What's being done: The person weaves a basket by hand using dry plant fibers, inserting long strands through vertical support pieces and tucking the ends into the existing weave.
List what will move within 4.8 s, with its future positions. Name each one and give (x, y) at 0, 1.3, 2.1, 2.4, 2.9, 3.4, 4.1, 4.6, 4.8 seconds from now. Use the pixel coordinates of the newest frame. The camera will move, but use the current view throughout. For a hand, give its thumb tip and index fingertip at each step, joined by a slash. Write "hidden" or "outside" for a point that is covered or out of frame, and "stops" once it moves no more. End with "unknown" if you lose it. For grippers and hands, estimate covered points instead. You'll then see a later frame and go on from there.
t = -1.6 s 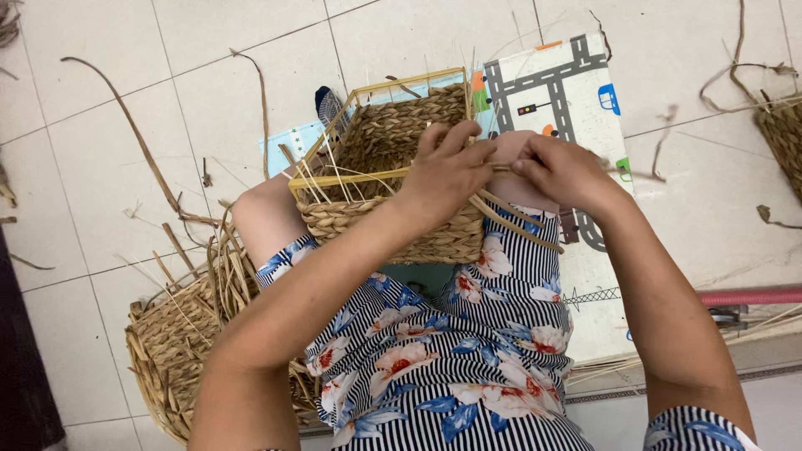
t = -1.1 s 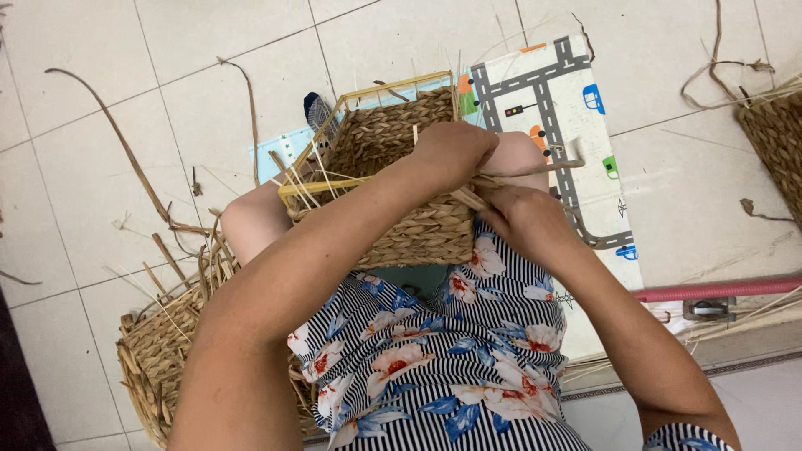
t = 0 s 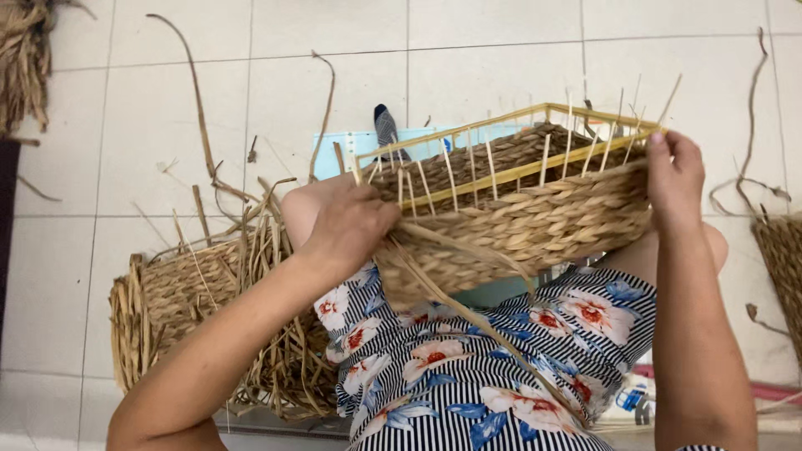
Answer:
dry fiber weaving strand: (482, 326) (451, 316) (442, 302) (444, 306) (483, 337) (519, 199) (504, 212) (453, 257) (411, 223)
left hand: (392, 227)/(385, 226) (388, 216)/(388, 207) (390, 210)/(393, 203) (393, 200)/(388, 200) (404, 204)/(400, 201) (409, 209)/(405, 207) (408, 205)/(412, 196) (407, 192)/(411, 181) (408, 193)/(409, 190)
right hand: (660, 135)/(661, 134) (414, 212)/(410, 201) (506, 181)/(505, 159) (428, 213)/(428, 202) (429, 293)/(445, 224) (439, 206)/(433, 197) (448, 215)/(438, 214) (447, 212)/(460, 208) (436, 238)/(446, 222)

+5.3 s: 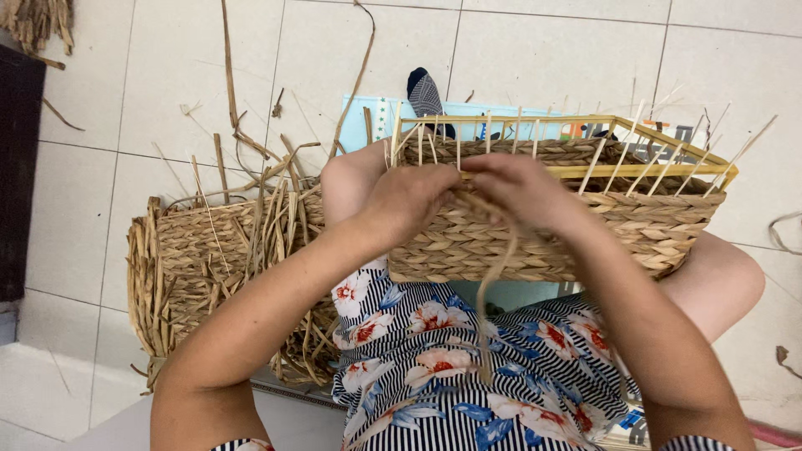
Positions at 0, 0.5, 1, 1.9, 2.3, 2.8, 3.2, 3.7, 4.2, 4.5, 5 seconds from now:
woven basket with yellow frame: (554, 203) (546, 201) (528, 201) (505, 205) (508, 209) (546, 203) (546, 203) (554, 203) stops
dry fiber weaving strand: (495, 269) (513, 259) (489, 253) (472, 260) (472, 260) (472, 260) (472, 260) (549, 276) (558, 280) (491, 224) (576, 217)
long dry fiber strand: hidden hidden hidden hidden (271, 239) (459, 247) (585, 192) (656, 211) (667, 202) (667, 206) (683, 229)
left hand: (451, 195)/(448, 191) (454, 188)/(452, 183) (469, 170)/(469, 161) (298, 236)/(293, 226) (290, 272)/(286, 268) (427, 232)/(431, 202) (439, 199)/(440, 190) (459, 188)/(458, 175) (457, 181)/(458, 177) (473, 189)/(478, 180) (475, 195)/(469, 189)
right hand: (475, 176)/(463, 180) (595, 162)/(620, 124) (528, 196)/(539, 194) (503, 262)/(500, 246) (509, 245)/(504, 226) (487, 278)/(477, 243) unknown

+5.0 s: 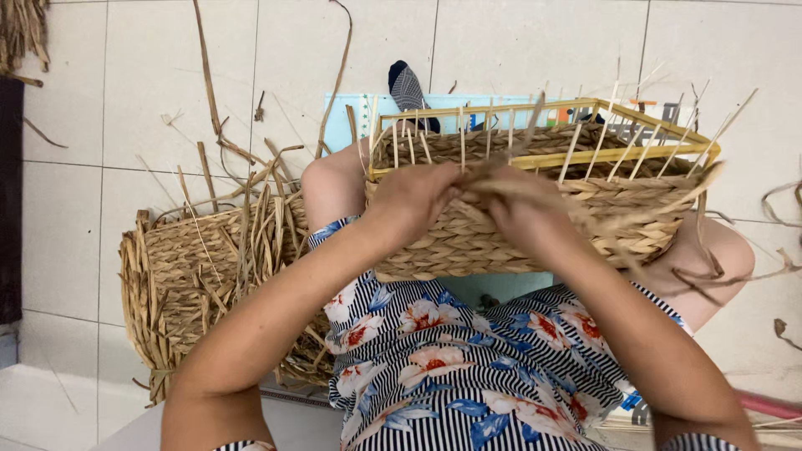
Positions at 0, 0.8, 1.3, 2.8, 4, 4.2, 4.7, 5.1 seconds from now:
woven basket with yellow frame: (536, 194) (532, 191) (530, 191) (530, 190) (522, 189) stops
dry fiber weaving strand: (551, 207) (484, 228) (495, 227) (502, 230) hidden hidden hidden hidden
long dry fiber strand: (664, 210) (656, 233) (659, 220) (661, 188) (646, 209) (627, 196) (655, 207) (638, 171)
left hand: (457, 189)/(451, 183) (456, 195)/(459, 189) (464, 181)/(466, 170) (480, 180)/(476, 175) (481, 192)/(484, 180) (477, 186)/(479, 178) (490, 180)/(489, 181) (508, 177)/(502, 171)
right hand: (466, 185)/(466, 175) (507, 206)/(506, 180) (505, 211)/(517, 193) (523, 187)/(524, 176) (495, 179)/(496, 181) (502, 193)/(507, 199) (538, 193)/(540, 180) (527, 203)/(538, 194)

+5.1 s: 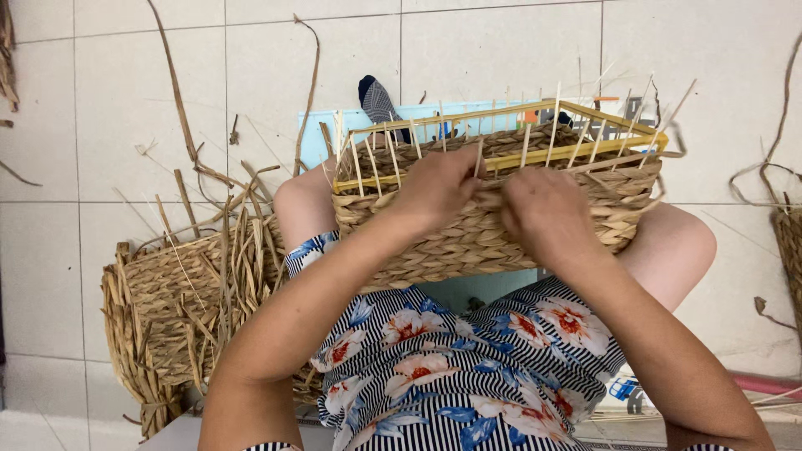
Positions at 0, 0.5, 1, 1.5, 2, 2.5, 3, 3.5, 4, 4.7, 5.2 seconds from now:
woven basket with yellow frame: (495, 194) (490, 192) (491, 195) (485, 206) (493, 221) (494, 225) (496, 221) (477, 217) (467, 214) (467, 191) (465, 196)
long dry fiber strand: (601, 165) (656, 165) (598, 120) (622, 219) (609, 290) (596, 287) (433, 155) (451, 168) (469, 117) (482, 117) (487, 170)
left hand: (481, 181)/(475, 175) (486, 180)/(476, 178) (485, 182)/(478, 178) (483, 190)/(488, 175) (463, 154)/(477, 159) (463, 209)/(462, 216) (418, 147)/(408, 150) (445, 152)/(417, 176) (484, 194)/(467, 192) (496, 194)/(500, 165) (464, 200)/(457, 189)
right hand: (501, 205)/(511, 195) (617, 229)/(634, 203) (505, 196)/(513, 178) (506, 215)/(509, 195) (484, 221)/(486, 217) (481, 237)/(486, 227) (489, 253)/(487, 235) (581, 253)/(588, 238) (580, 223)/(618, 198) (585, 232)/(637, 196) (589, 230)/(643, 186)

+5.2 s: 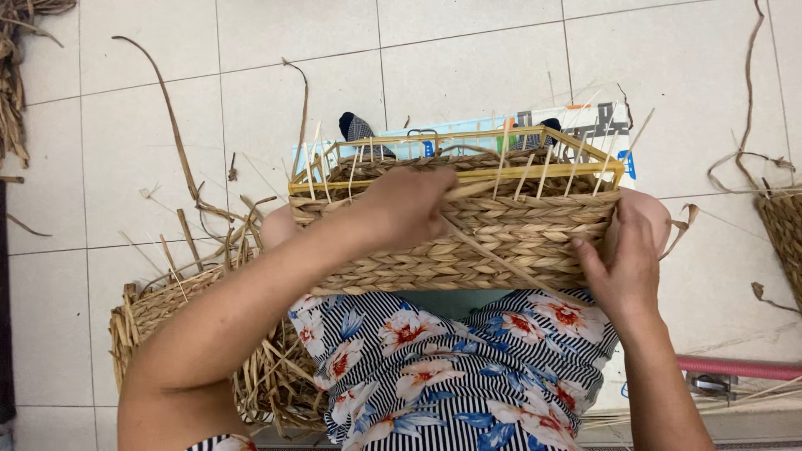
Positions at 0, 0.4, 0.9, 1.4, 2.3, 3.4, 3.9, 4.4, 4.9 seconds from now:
woven basket with yellow frame: (454, 213) (459, 211) (471, 215) (467, 212) (464, 216) (477, 216) (482, 212) (486, 209) (490, 206)
long dry fiber strand: (474, 188) (467, 232) (534, 248) (620, 230) (639, 160) (567, 212) (568, 183) stops
long dry fiber strand: hidden hidden hidden hidden hidden hidden hidden (263, 263) (283, 257)
left hand: (451, 216)/(444, 206) (497, 303)/(500, 302) (498, 206)/(496, 202) (476, 191)/(479, 187) (467, 198)/(466, 192) (491, 180)/(488, 177) (234, 262)/(237, 262) (282, 279)/(278, 277) (300, 279)/(295, 281)
right hand: (576, 240)/(622, 195) (515, 252)/(521, 210) (544, 283)/(544, 274) (622, 282)/(651, 233) (502, 203)/(501, 191) (623, 239)/(627, 241) unknown

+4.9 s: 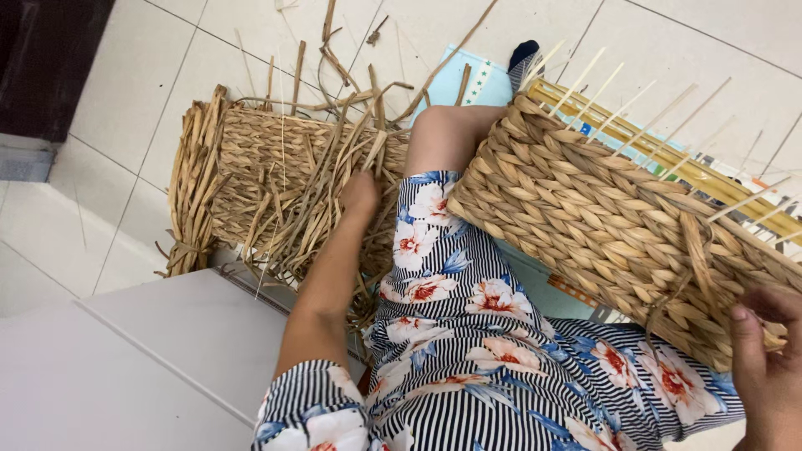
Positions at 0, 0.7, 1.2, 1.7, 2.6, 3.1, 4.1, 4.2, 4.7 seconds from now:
woven basket with yellow frame: (633, 219) (655, 226) (655, 226) (655, 226) (639, 222) (630, 222) (612, 214) (611, 215) (623, 215)
long dry fiber strand: (746, 238) (746, 238) (746, 238) (746, 238) outside (792, 266) hidden hidden hidden
long dry fiber strand: (373, 153) (521, 219) (690, 281) (711, 275) outside outside (728, 301) (731, 317) outside
left hand: (378, 183)/(372, 181) (465, 175)/(467, 175) (553, 213)/(556, 205) (703, 273)/(694, 264) (689, 221)/(693, 221) (697, 217)/(711, 207) (698, 210)/(690, 205) (696, 208)/(691, 208) (729, 217)/(723, 210)
right hand: (742, 317)/(755, 313) (618, 306)/(614, 280) (712, 333)/(723, 301) (719, 294)/(730, 277) (689, 221)/(696, 211) (674, 268)/(706, 262) outside outside (735, 268)/(755, 269)

